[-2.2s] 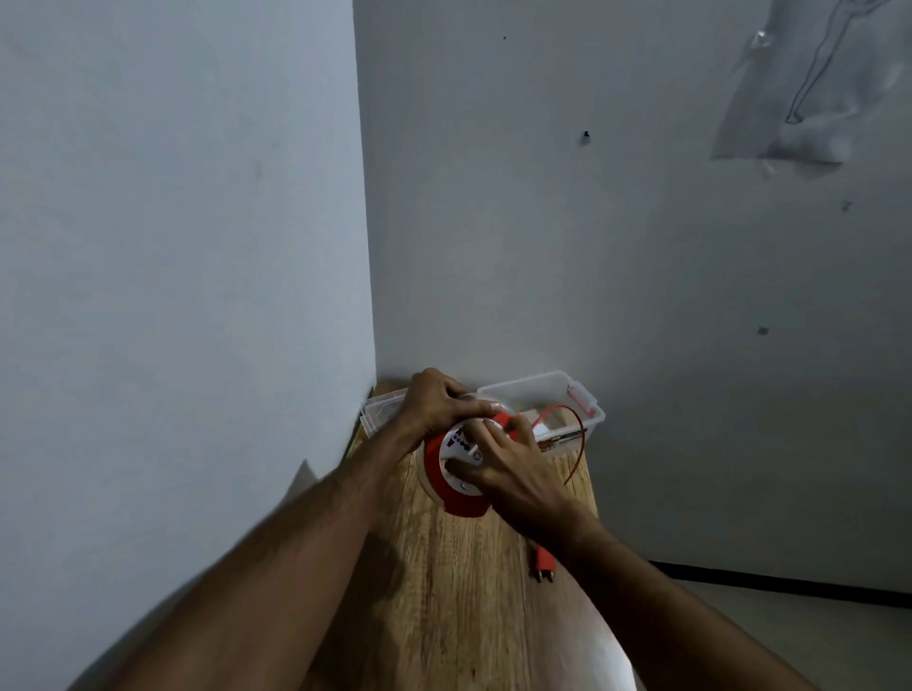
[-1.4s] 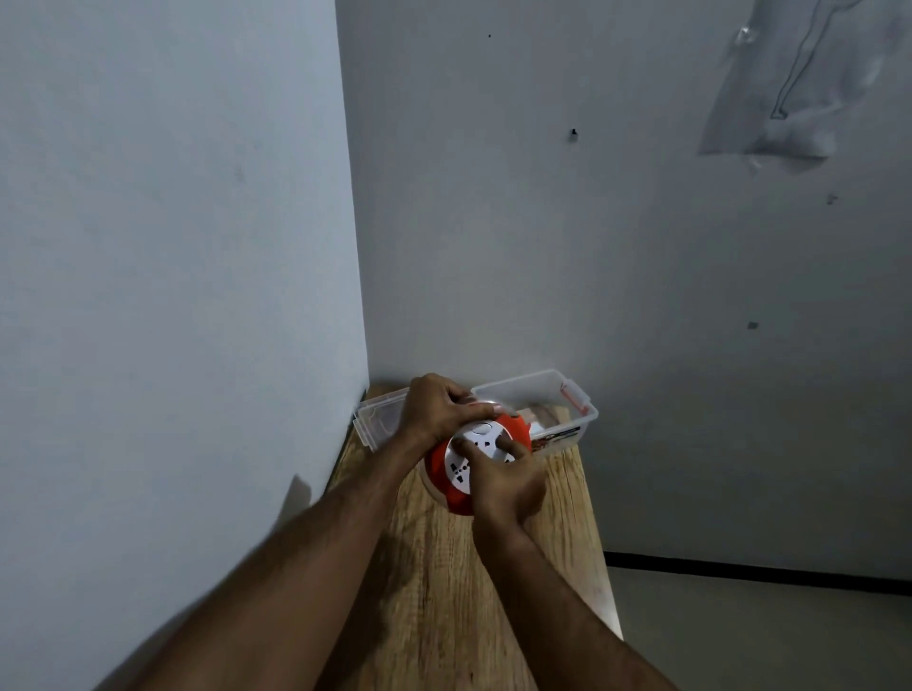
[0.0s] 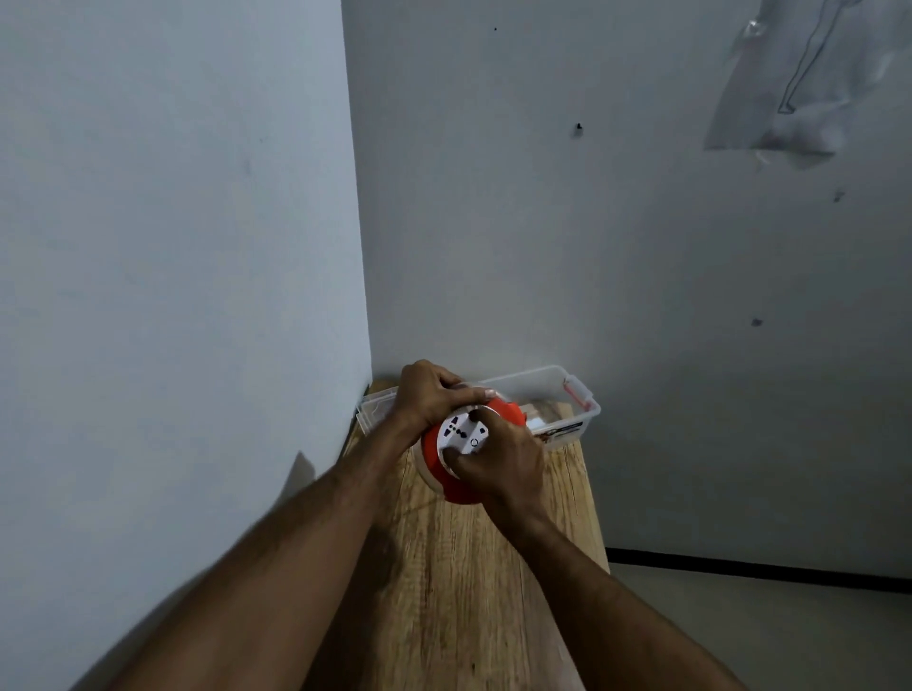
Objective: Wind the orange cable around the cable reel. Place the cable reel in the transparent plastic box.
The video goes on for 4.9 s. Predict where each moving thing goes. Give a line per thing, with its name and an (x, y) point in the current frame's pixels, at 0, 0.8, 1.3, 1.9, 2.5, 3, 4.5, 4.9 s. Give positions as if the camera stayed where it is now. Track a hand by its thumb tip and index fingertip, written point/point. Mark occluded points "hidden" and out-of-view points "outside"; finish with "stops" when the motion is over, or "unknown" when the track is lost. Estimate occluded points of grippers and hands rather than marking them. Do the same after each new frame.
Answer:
orange and white cable reel: (472, 446) (476, 441) (474, 443) (463, 442) (431, 464) (387, 555) (341, 582) (341, 582)
orange cable with plug: hidden (533, 388) (533, 401) (519, 388) (462, 397) (415, 490) (387, 520) (387, 520)
left hand: (490, 389)/(471, 393) (486, 382)/(468, 391) (489, 387)/(469, 402) (467, 387)/(452, 399) (412, 415)/(404, 437) (359, 513)/(355, 511) (461, 432)/(440, 413) (492, 400)/(473, 398)
right hand: (442, 444)/(468, 411) (479, 431)/(503, 416) (444, 469)/(477, 415) (448, 446)/(473, 413) (455, 450)/(466, 426) (411, 542)/(426, 517) (520, 426)/(533, 412) (574, 393)/(583, 381)

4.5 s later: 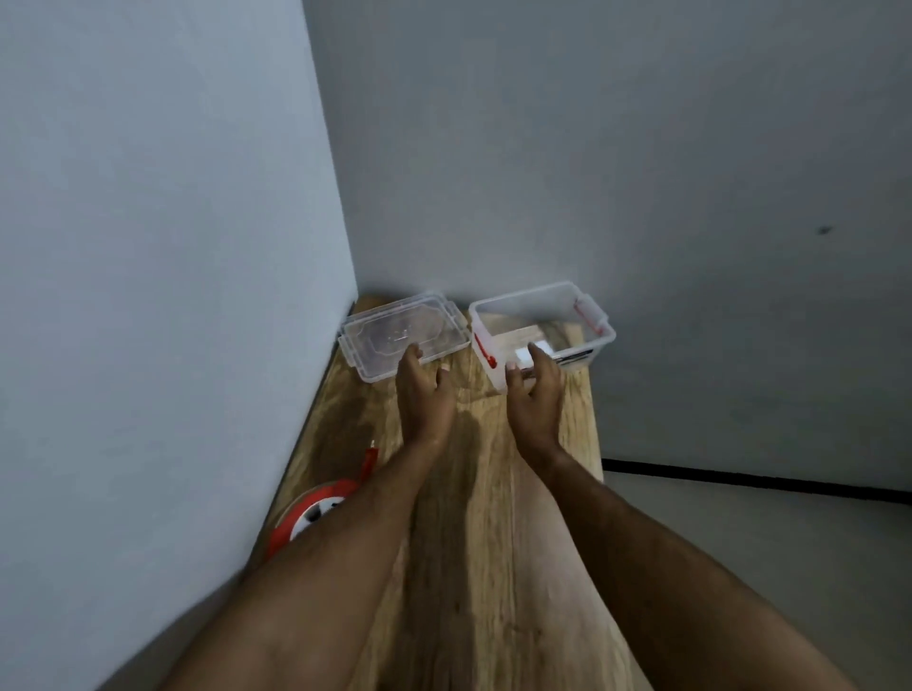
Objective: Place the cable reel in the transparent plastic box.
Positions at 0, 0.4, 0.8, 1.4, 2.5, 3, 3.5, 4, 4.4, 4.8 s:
orange and white cable reel: (319, 523) (319, 523) (319, 523) (319, 523) (319, 523) (319, 523) (319, 523) (320, 544) (321, 547) (296, 511)
orange cable with plug: (369, 459) (369, 459) (369, 459) (369, 459) (369, 459) (369, 459) (369, 459) (363, 460) (373, 455) (322, 404)
transparent plastic box: (539, 332) (530, 332) (528, 331) (532, 339) (515, 494) (511, 509) (507, 515) stops
left hand: (441, 368)/(418, 345) (481, 329)/(459, 325) (479, 326)/(462, 326) (483, 330)/(481, 324) (448, 449)/(453, 444) (423, 439)/(406, 421) (283, 472)/(283, 460) (269, 527)/(255, 505) (264, 540)/(271, 509) (247, 512)/(240, 481)
right hand: (511, 364)/(528, 345) (580, 321)/(591, 306) (583, 315)/(595, 310) (593, 330)/(601, 323) (591, 516)/(609, 498) (586, 504)/(615, 481) (418, 484)/(434, 446) (344, 527)/(362, 505) (322, 520)/(355, 500) (283, 489)/(310, 450)

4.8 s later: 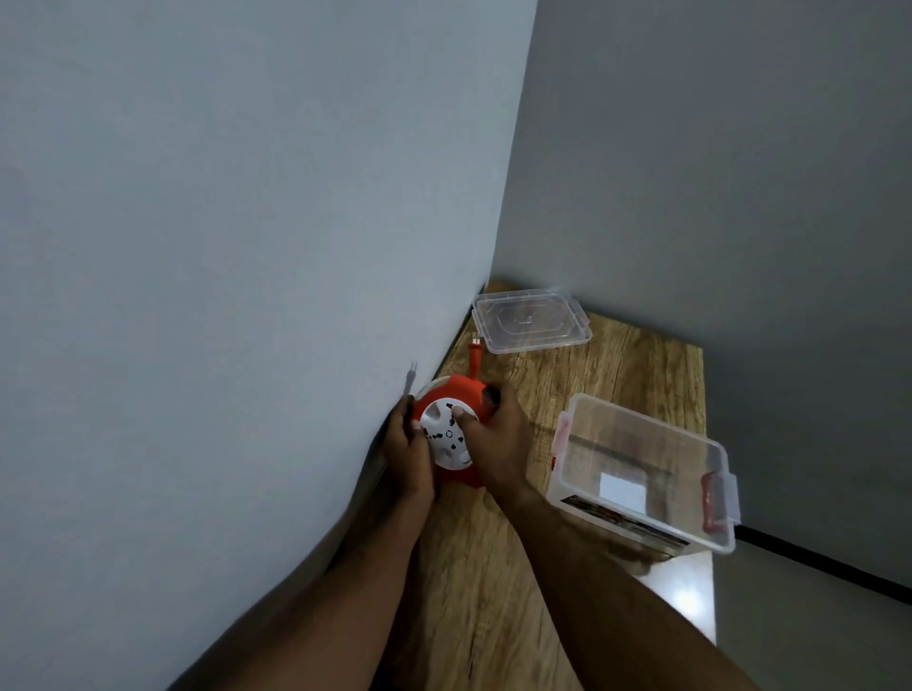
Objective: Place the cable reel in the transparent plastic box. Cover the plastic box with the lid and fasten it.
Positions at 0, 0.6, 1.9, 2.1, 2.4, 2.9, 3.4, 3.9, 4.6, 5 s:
orange and white cable reel: (452, 432) (609, 421) (615, 482) stops
orange cable with plug: (475, 356) (699, 412) (696, 473) (696, 474) (698, 473) hidden hidden hidden hidden hidden
transparent plastic lid: (530, 321) (530, 321) (530, 321) (530, 321) (530, 321) (530, 321) (530, 321) (530, 318) (531, 319) (558, 309)
left hand: (413, 422)/(409, 398) (586, 379)/(582, 372) (603, 441)/(591, 409) (595, 450)/(591, 410) (600, 449)/(601, 421) (613, 420)/(611, 388) (526, 335)/(492, 300) (503, 324)/(471, 309) (509, 316)/(474, 300) (524, 312)/(497, 289)
right hand: (457, 407)/(481, 383) (643, 422)/(670, 418) (674, 491)/(676, 491) (672, 486)/(670, 490) (676, 483)/(673, 492) (680, 426)/(674, 445) (623, 337)/(635, 328) (584, 308)/(596, 305) (576, 316)/(584, 316) (614, 306)/(620, 305)

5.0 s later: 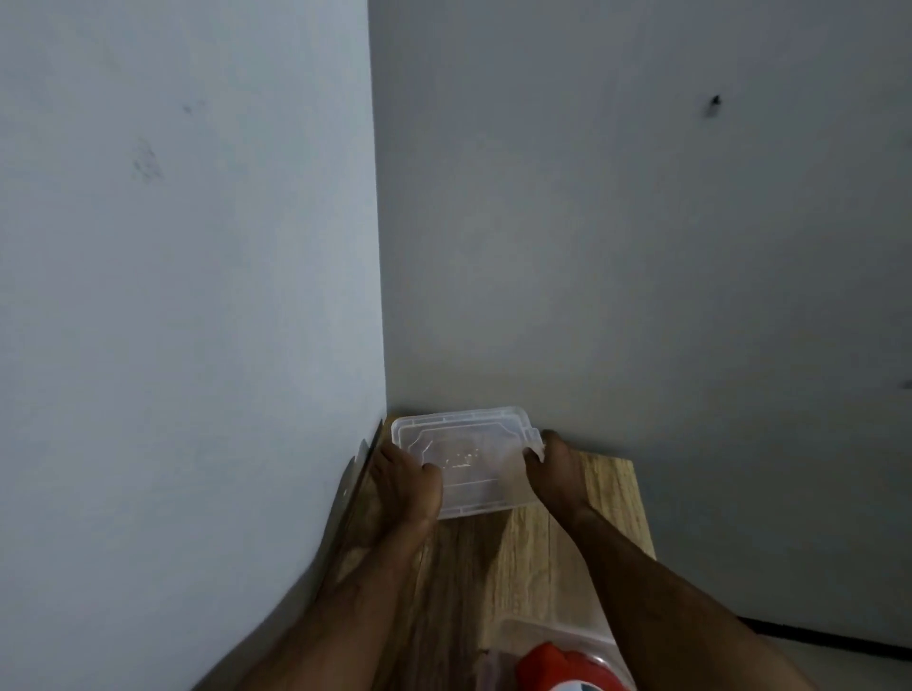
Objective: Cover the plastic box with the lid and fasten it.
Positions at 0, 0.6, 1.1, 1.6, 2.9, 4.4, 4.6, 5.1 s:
transparent plastic lid: (466, 460) (542, 549) (593, 639) (636, 661) outside outside outside outside
left hand: (424, 477)/(387, 447) (449, 529)/(447, 514) (481, 616)/(468, 584) (506, 634)/(491, 645) outside/(540, 635) outside/(554, 638) outside/(549, 629) (521, 688)/(499, 676)
right hand: (530, 451)/(536, 446) (666, 607)/(645, 540) outside/(720, 658) outside/(783, 657) outside outside/(639, 671) outside/(635, 666) outside/(635, 664)

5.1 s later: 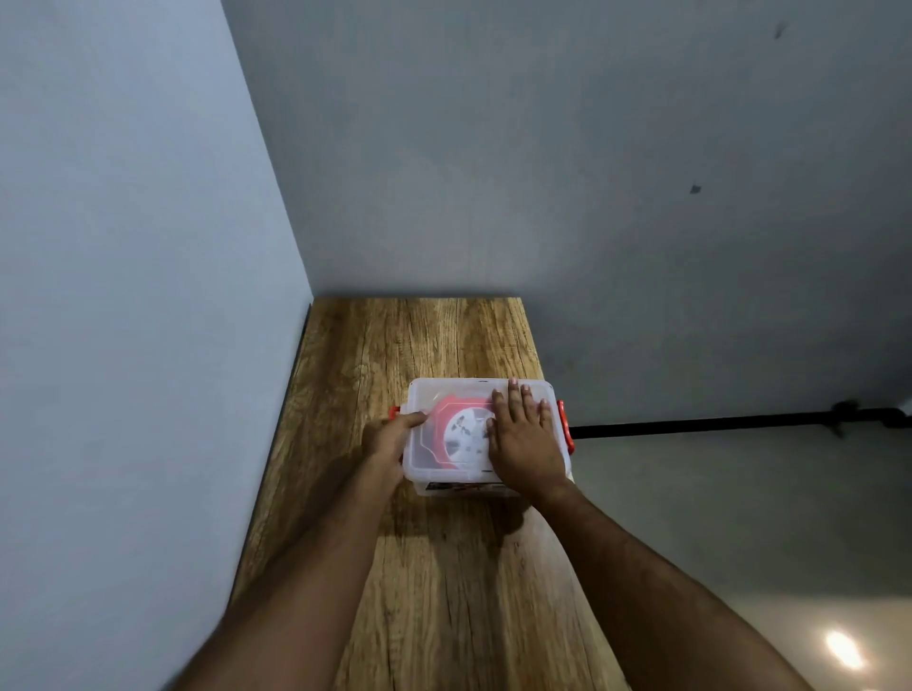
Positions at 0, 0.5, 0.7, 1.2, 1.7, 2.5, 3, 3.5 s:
orange and white cable reel: (470, 433) (470, 433) (470, 433) (470, 433) (473, 433) (420, 319) (409, 293) (412, 288)
orange cable with plug: hidden hidden hidden hidden (533, 407) (472, 298) (453, 276) hidden
transparent plastic box: (483, 446) (483, 446) (483, 446) (483, 446) (482, 441) (427, 327) (415, 298) (414, 294)
transparent plastic lid: (483, 429) (483, 430) (483, 428) (483, 431) (482, 427) (427, 314) (415, 291) (414, 283)
left hand: (430, 418)/(418, 422) (424, 416)/(411, 407) (441, 413)/(408, 381) (460, 420)/(424, 379) (438, 422)/(423, 424) (385, 313)/(375, 321) (379, 294)/(375, 302) (405, 290)/(385, 260)
right hand: (496, 419)/(503, 387) (496, 418)/(503, 386) (495, 419)/(503, 387) (494, 419)/(509, 388) (523, 419)/(529, 423) (462, 305)/(472, 309) (439, 275)/(453, 287) (421, 278)/(440, 258)

